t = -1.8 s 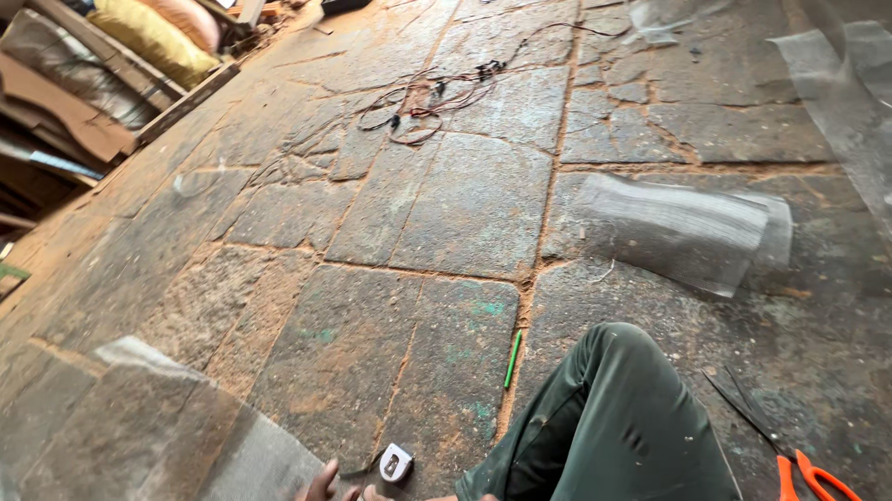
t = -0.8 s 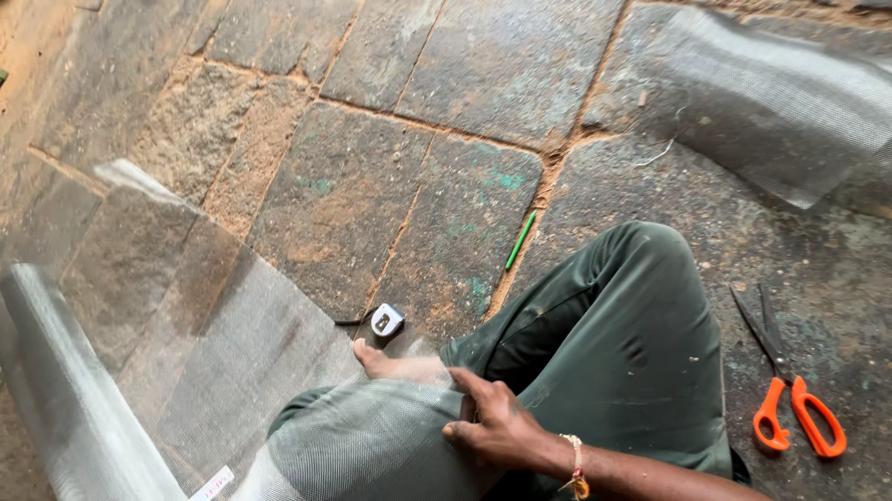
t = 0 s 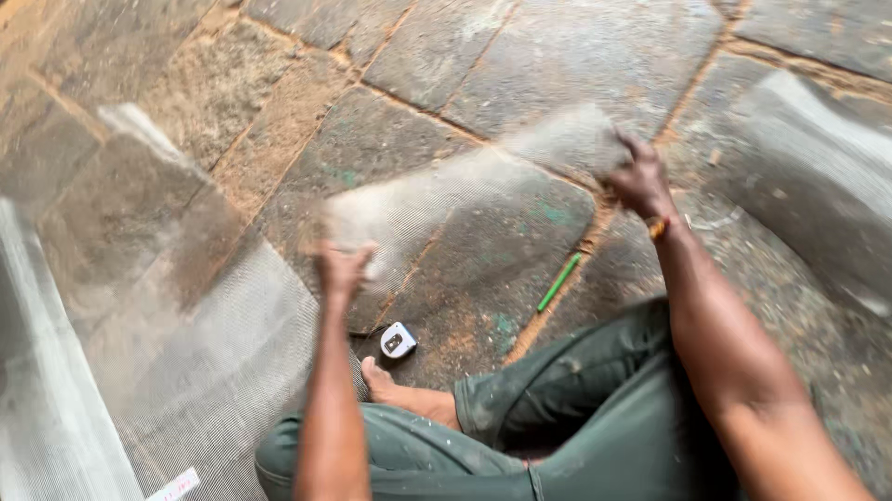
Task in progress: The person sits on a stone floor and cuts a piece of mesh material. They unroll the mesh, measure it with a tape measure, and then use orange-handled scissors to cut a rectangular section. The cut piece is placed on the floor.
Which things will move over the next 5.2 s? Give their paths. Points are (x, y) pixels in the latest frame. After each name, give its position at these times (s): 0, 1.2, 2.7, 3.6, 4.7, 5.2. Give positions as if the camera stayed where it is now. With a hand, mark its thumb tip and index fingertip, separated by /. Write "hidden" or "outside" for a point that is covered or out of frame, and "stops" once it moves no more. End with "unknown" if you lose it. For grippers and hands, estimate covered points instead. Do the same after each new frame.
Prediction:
rectangular wire mesh piece: (474, 216) (508, 218) (432, 200) (490, 262) (494, 238) (481, 249)
left hand: (372, 239)/(315, 203) (400, 277)/(379, 293) (413, 220)/(403, 185) (459, 156)/(466, 134) (503, 276)/(470, 237) (520, 293)/(486, 251)
right hand: (576, 159)/(597, 106) (607, 195)/(644, 160) (462, 315)/(464, 309) (392, 413)/(391, 396) (583, 177)/(569, 155) (543, 279)/(521, 257)

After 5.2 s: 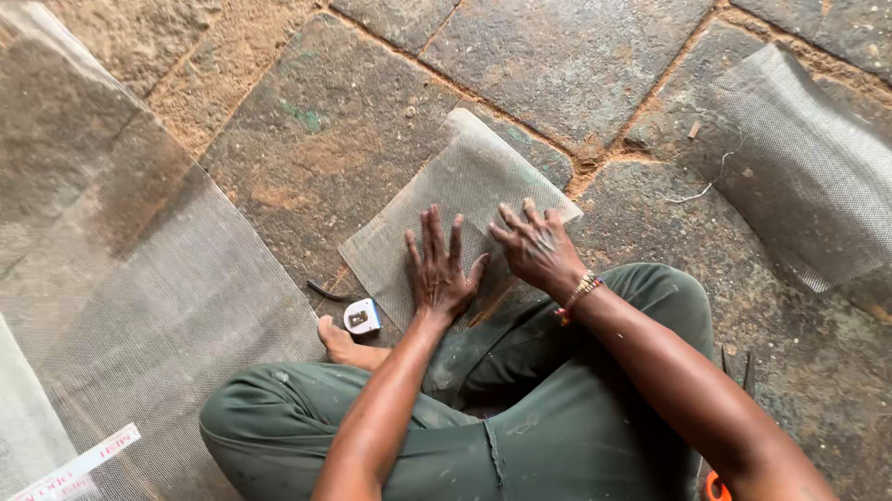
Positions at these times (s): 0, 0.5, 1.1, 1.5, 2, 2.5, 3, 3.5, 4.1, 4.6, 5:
rectangular wire mesh piece: (453, 209) (459, 209) (485, 198) (445, 175) (451, 174) (450, 168) (446, 171) (443, 168) (442, 166) (439, 181) (439, 164)
white tape measure: (361, 317) (361, 317) (361, 317) (361, 317) (361, 317) (361, 317) (361, 317) (361, 317) (359, 315) (357, 313) (405, 254)
left hand: (489, 256)/(458, 211) (493, 259)/(479, 222) (390, 262)/(338, 253) (329, 184)/(282, 155) (454, 180)/(427, 149) (451, 182)/(425, 153) (471, 180)/(438, 139) (485, 185)/(460, 150) (468, 177)/(430, 131) (382, 316)/(361, 278) (409, 251)/(405, 228)
right hand: (512, 244)/(492, 219) (482, 190)/(487, 119) (623, 122)/(616, 99) (584, 130)/(584, 117) (557, 144)/(588, 101) (507, 150)/(539, 93) (505, 168)/(536, 115) (490, 181)/(538, 112) (486, 173)/(523, 102) (477, 199)/(521, 116) (444, 240)/(439, 181)

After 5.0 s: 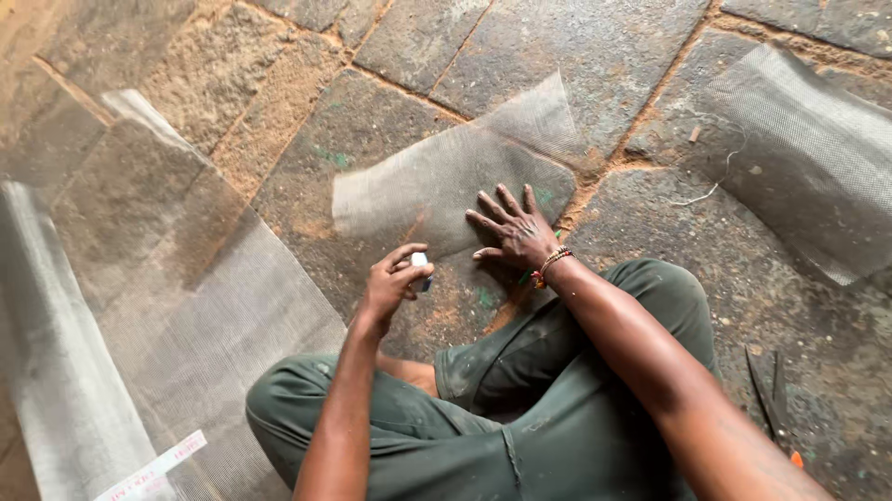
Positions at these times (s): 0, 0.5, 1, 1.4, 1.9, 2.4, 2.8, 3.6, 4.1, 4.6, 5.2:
white tape measure: (420, 270) (458, 246) (451, 250) (396, 232) (407, 232) (416, 228) (424, 221) (431, 220) (436, 227) (413, 233) (411, 238)
left hand: (430, 270)/(426, 249) (445, 230)/(460, 236) (477, 251)/(464, 231) (417, 229)/(413, 229) (429, 227)/(426, 225) (431, 225)/(427, 225) (439, 214)/(436, 213) (444, 216)/(444, 208) (457, 219)/(452, 216) (442, 228)/(435, 228) (435, 233)/(432, 234)
right hand: (462, 257)/(455, 203) (456, 254)/(452, 229) (471, 248)/(471, 243) (588, 155)/(606, 140) (568, 142)/(576, 133) (581, 155)/(601, 143) (584, 162)/(610, 139) (584, 153)/(601, 135) (588, 163)/(605, 143) (588, 157)/(604, 139) (592, 149)/(600, 136)

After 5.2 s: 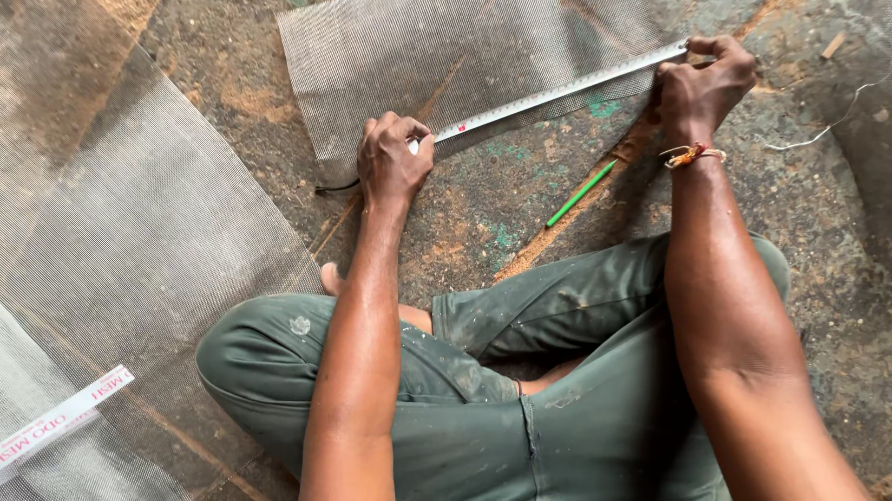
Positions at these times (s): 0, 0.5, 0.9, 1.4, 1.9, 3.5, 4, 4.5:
left hand: (432, 128)/(428, 129) (426, 137)/(415, 142) (418, 137)/(416, 144) (423, 141)/(420, 145) (417, 142)/(420, 148) (413, 134)/(420, 136) stops
right hand: (670, 37)/(691, 18) (681, 44)/(691, 22) (706, 45)/(706, 29) (692, 44)/(695, 45) (682, 46)/(729, 41) unknown

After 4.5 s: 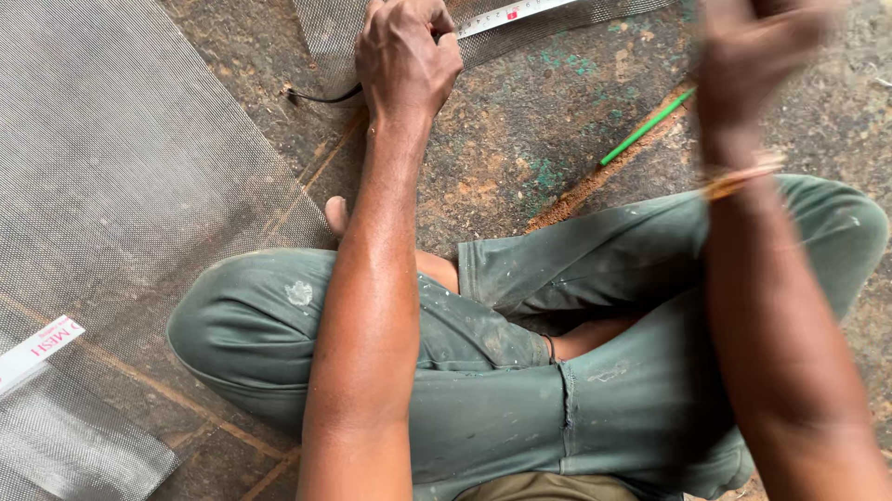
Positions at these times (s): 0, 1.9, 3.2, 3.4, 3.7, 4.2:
white tape measure: (436, 36) (454, 31) (442, 56) stops
orange-handled scissors: hidden outside (535, 187) stops
left hand: (430, 30)/(438, 36) (440, 38)/(443, 36) (442, 52)/(443, 59) stops
right hand: outside outside (508, 118)/(503, 132) stops

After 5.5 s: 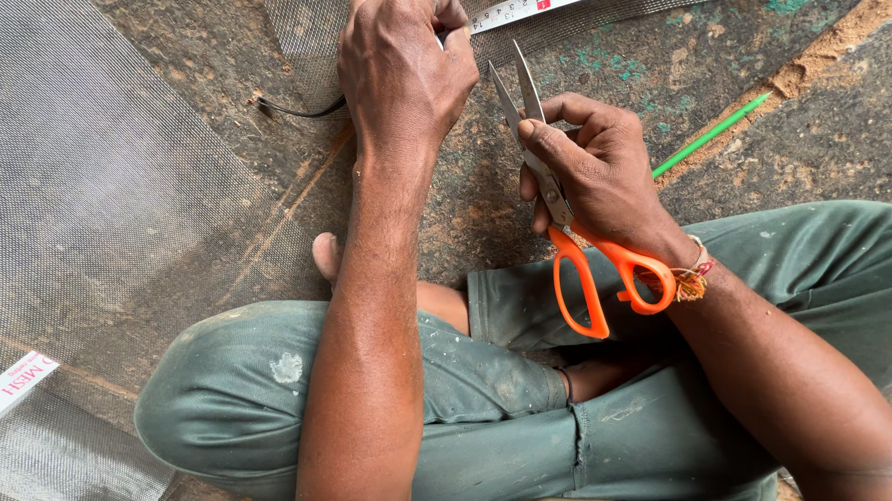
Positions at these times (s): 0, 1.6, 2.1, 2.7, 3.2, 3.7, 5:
white tape measure: (442, 39) (442, 39) (440, 39) (440, 39) (440, 39) (443, 38) (416, 45)
orange-handled scissors: (559, 209) hidden (560, 206) (563, 208) (563, 209) (561, 210) (530, 187)
left hand: (453, 28)/(450, 33) (454, 29)/(450, 32) (455, 28)/(449, 34) (456, 29)/(450, 34) (455, 29)/(450, 35) (452, 29)/(446, 29) (431, 43)/(428, 54)

